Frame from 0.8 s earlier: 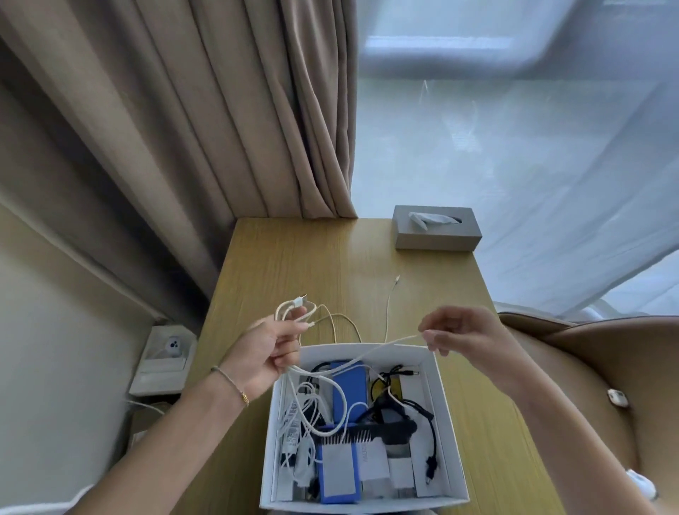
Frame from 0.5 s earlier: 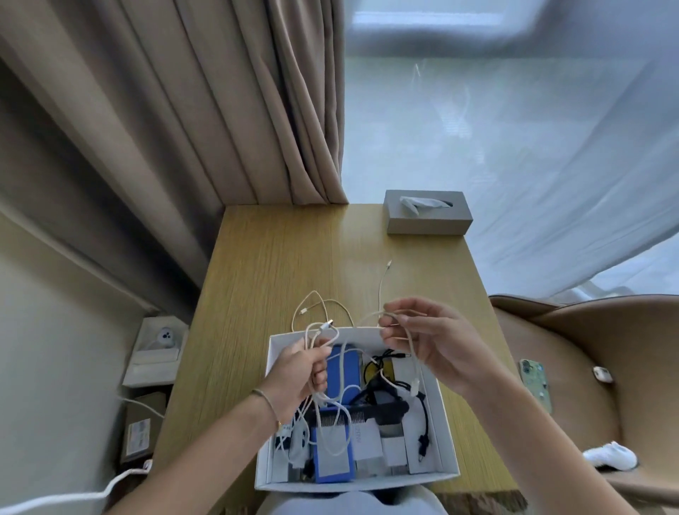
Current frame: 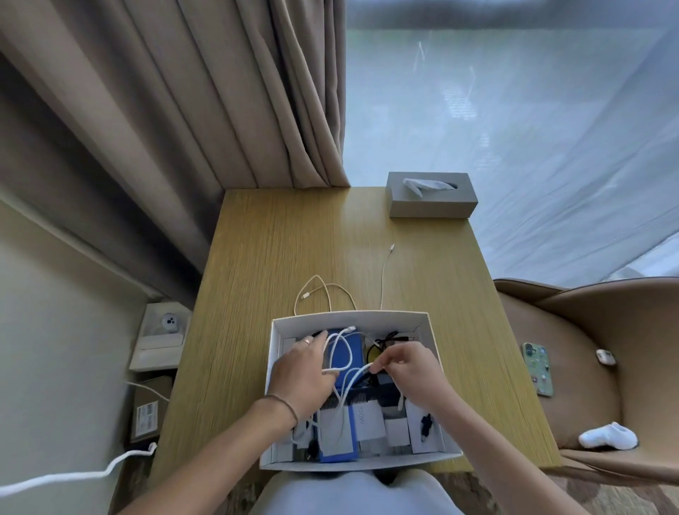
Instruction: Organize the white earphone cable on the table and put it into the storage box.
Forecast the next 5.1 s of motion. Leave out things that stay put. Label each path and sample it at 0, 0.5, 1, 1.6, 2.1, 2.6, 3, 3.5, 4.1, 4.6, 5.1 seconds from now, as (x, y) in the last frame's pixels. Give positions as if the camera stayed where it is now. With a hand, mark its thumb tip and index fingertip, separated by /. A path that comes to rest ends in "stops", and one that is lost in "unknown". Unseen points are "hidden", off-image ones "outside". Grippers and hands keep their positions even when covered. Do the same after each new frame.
white charging cable: (342, 377) (339, 363) (336, 374) stops
thin white earphone cable: (337, 289) (337, 289) (337, 289) (337, 289) (348, 288) (339, 229) (303, 209) (307, 234) (341, 359) (343, 370) (337, 372)
left hand: (336, 363)/(329, 326) (330, 325)/(329, 319) (311, 267)/(321, 264) (313, 279)/(325, 276) (332, 285)/(329, 285) (325, 208)/(329, 231) (263, 150)/(279, 165) (249, 172)/(258, 184) (296, 318)/(318, 323) (313, 332)/(328, 336) (304, 338)/(313, 329)
right hand: (394, 365)/(373, 373) (396, 336)/(382, 342) (370, 269)/(353, 271) (365, 264)/(353, 268) (368, 264)/(354, 266) (319, 264)/(319, 237) (324, 274)/(323, 274) (407, 229)/(399, 245) (370, 315)/(360, 324) (382, 324)/(373, 326) (397, 323)/(395, 336)

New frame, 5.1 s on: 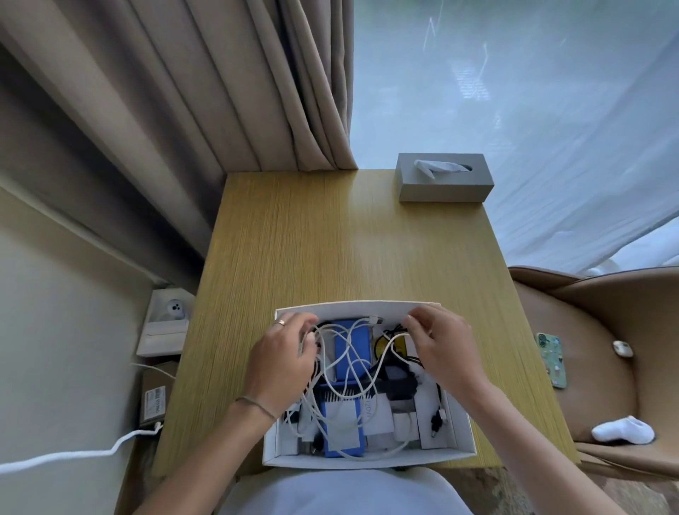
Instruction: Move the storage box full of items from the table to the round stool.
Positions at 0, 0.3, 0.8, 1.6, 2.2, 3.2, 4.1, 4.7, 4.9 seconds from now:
white charging cable: (342, 368) (342, 368) (340, 369) (361, 356) (449, 494) hidden hidden hidden hidden
thin white earphone cable: (350, 366) (350, 366) (347, 369) (343, 378) outside hidden hidden hidden hidden
white storage box of items: (368, 384) (365, 384) (363, 384) (381, 380) outside outside hidden hidden hidden
left hand: (309, 329)/(318, 320) (272, 355)/(256, 377) (274, 371)/(263, 402) (286, 334)/(260, 356) (394, 447)/(355, 462) unknown
right hand: (408, 315)/(405, 328) (435, 351)/(456, 376) (450, 360)/(469, 382) (482, 410)/(500, 447) outside unknown

